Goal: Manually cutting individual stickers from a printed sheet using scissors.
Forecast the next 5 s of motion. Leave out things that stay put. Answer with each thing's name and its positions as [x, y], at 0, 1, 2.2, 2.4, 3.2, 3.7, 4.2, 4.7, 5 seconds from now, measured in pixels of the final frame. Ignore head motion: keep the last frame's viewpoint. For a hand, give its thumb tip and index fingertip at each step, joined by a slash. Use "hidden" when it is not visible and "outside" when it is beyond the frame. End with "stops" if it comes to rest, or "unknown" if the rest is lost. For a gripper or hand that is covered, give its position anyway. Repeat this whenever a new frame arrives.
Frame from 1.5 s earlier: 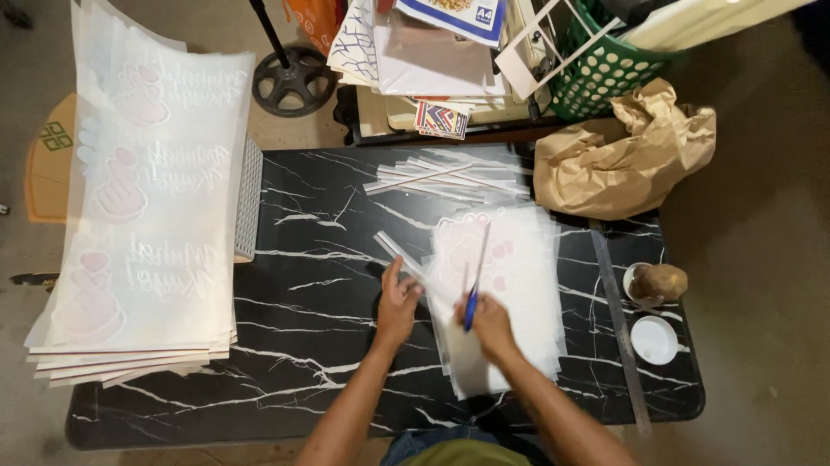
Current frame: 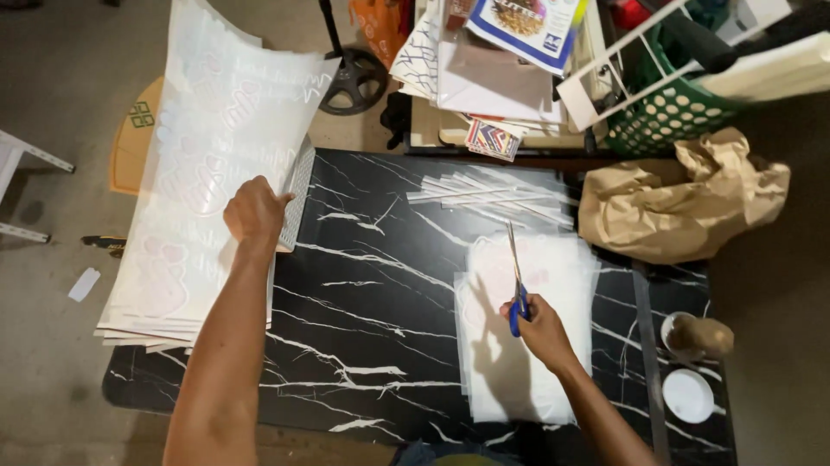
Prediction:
blue-handled scissors: [519, 290] [566, 346] [535, 427] [499, 405] [493, 389] [501, 380] [497, 368] [499, 350] [499, 334]
translucent printed sticker sheet: [220, 181] [438, 296] [446, 293] [444, 296] [446, 299] [447, 304] [441, 315] [439, 322] [439, 321]
left hand: [291, 196]/[267, 202] [409, 346]/[426, 333] [473, 325]/[476, 319] [475, 328]/[476, 320] [471, 334]/[468, 323] [476, 349]/[474, 343] [474, 356]/[471, 348] [478, 360]/[474, 347] [476, 365]/[473, 352]
right hand: [505, 310]/[510, 308] [553, 339]/[544, 347] [538, 434]/[525, 451] [499, 408]/[486, 424] [490, 390]/[480, 406] [497, 382]/[489, 397] [494, 370]/[487, 384] [493, 349]/[491, 364] [493, 332]/[489, 348]

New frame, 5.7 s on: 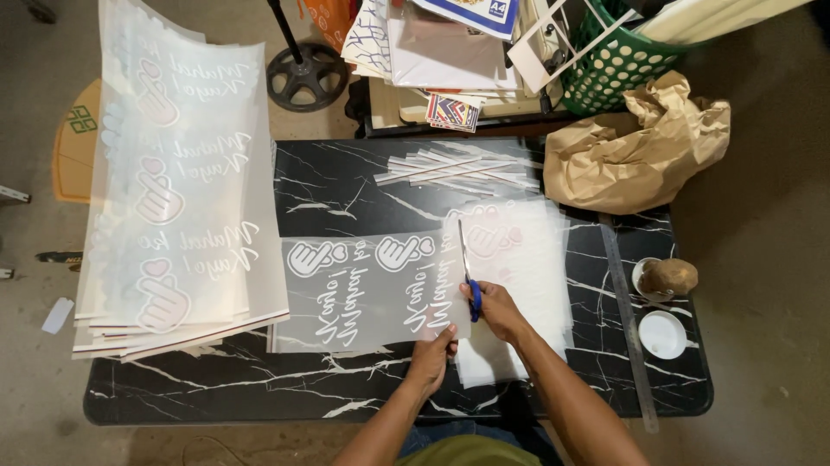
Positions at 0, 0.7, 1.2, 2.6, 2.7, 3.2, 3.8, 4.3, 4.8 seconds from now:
blue-handled scissors: [469, 280] [545, 289] [476, 351] [474, 326] [475, 321] [475, 297] [469, 289] [527, 267] [514, 371]
translucent printed sticker sheet: [370, 293] [438, 262] [452, 258] [452, 280] [455, 283] [456, 287] [410, 294] [472, 274] [479, 255]
left hand: [453, 327]/[448, 312] [430, 302]/[431, 296] [451, 301]/[446, 290] [451, 327]/[454, 330] [452, 331]/[455, 333] [456, 337]/[457, 329] [451, 337]/[453, 337] [425, 316]/[419, 301] [455, 295]/[451, 271]
right hand: [460, 285]/[458, 294] [531, 302]/[545, 306] [474, 355]/[468, 373] [468, 327]/[465, 343] [471, 317]/[465, 334] [470, 294]/[470, 313] [460, 293]/[456, 304] [521, 286]/[521, 277] [517, 376]/[510, 395]

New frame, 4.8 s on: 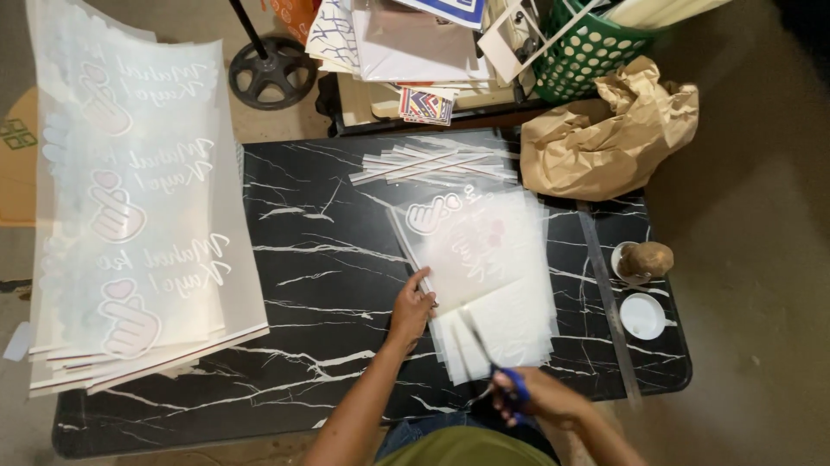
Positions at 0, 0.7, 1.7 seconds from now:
blue-handled scissors: [495, 369] [460, 360] [452, 334]
translucent printed sticker sheet: [456, 252] [459, 264] [479, 281]
left hand: [434, 295]/[429, 271] [435, 312]/[422, 274] [440, 314]/[432, 280]
right hand: [498, 374]/[493, 392] [455, 367]/[459, 381] [450, 332]/[443, 351]

